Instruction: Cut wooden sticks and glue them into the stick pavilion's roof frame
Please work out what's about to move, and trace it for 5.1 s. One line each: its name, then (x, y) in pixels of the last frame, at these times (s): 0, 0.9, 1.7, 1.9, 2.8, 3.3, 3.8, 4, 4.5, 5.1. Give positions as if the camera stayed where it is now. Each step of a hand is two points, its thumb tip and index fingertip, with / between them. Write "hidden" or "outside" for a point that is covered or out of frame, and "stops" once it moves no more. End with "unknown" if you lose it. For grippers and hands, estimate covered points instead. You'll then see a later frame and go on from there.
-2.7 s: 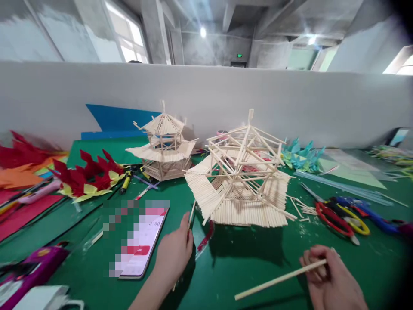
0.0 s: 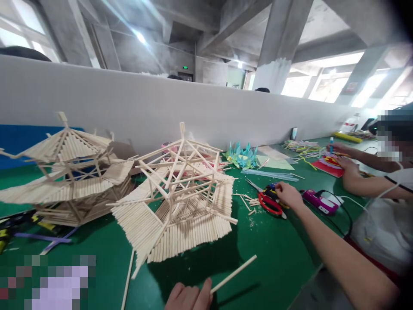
wooden stick: hidden hidden (262, 284) outside outside outside outside (205, 297) outside outside
scissors with red and yellow handles: (268, 198) (274, 193) (284, 246) (241, 279) (247, 256) (242, 257) (234, 261) (229, 255) (239, 250) (239, 246)
right hand: (276, 190)/(276, 187) (280, 192)/(278, 185) (287, 257)/(288, 236) (259, 283)/(260, 263) (260, 271)/(266, 255) (256, 273)/(259, 255) (248, 293)/(252, 258) (240, 300)/(248, 255) (243, 288)/(256, 251) (246, 285)/(256, 251)

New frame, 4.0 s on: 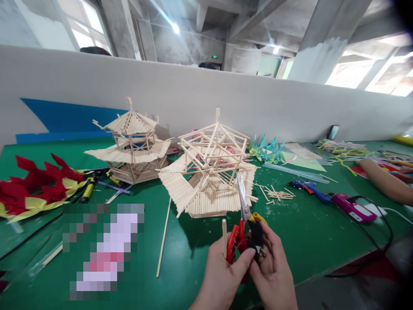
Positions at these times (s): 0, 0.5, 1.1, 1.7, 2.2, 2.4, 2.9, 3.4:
wooden stick: (225, 243) (249, 284) (255, 301) (239, 262) (245, 282) (236, 282) (221, 222) (213, 227)
scissors with red and yellow handles: (247, 220) (255, 217) (256, 214) (260, 215) (259, 215) (260, 217) (254, 225) (253, 224)
left hand: (255, 250)/(252, 241) (240, 250)/(243, 245) (259, 260)/(261, 267) (252, 257)/(248, 241) (251, 266)/(253, 262) (240, 251)/(246, 256) (240, 227)/(243, 239) (241, 232)/(242, 243)
right hand: (251, 254)/(262, 226) (255, 247)/(270, 225) (257, 246)/(271, 224) (259, 239)/(271, 219) (261, 241)/(271, 219) (262, 243)/(272, 223) (259, 254)/(268, 230) (256, 251)/(265, 227)

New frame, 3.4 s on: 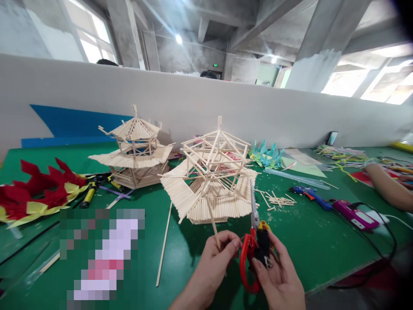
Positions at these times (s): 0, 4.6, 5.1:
scissors with red and yellow handles: (255, 231) (269, 208) (269, 208)

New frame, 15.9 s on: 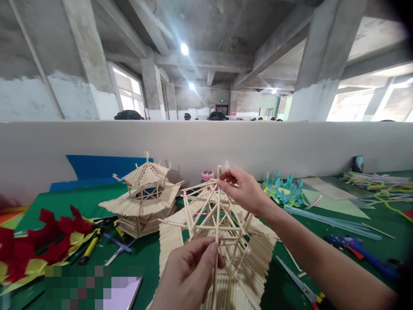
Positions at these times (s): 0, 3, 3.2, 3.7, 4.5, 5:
wooden stick: (217, 240) hidden outside outside outside outside
scissors with red and yellow handles: (310, 296) outside outside outside outside outside
right hand: (220, 181)/(220, 183) outside outside outside outside outside

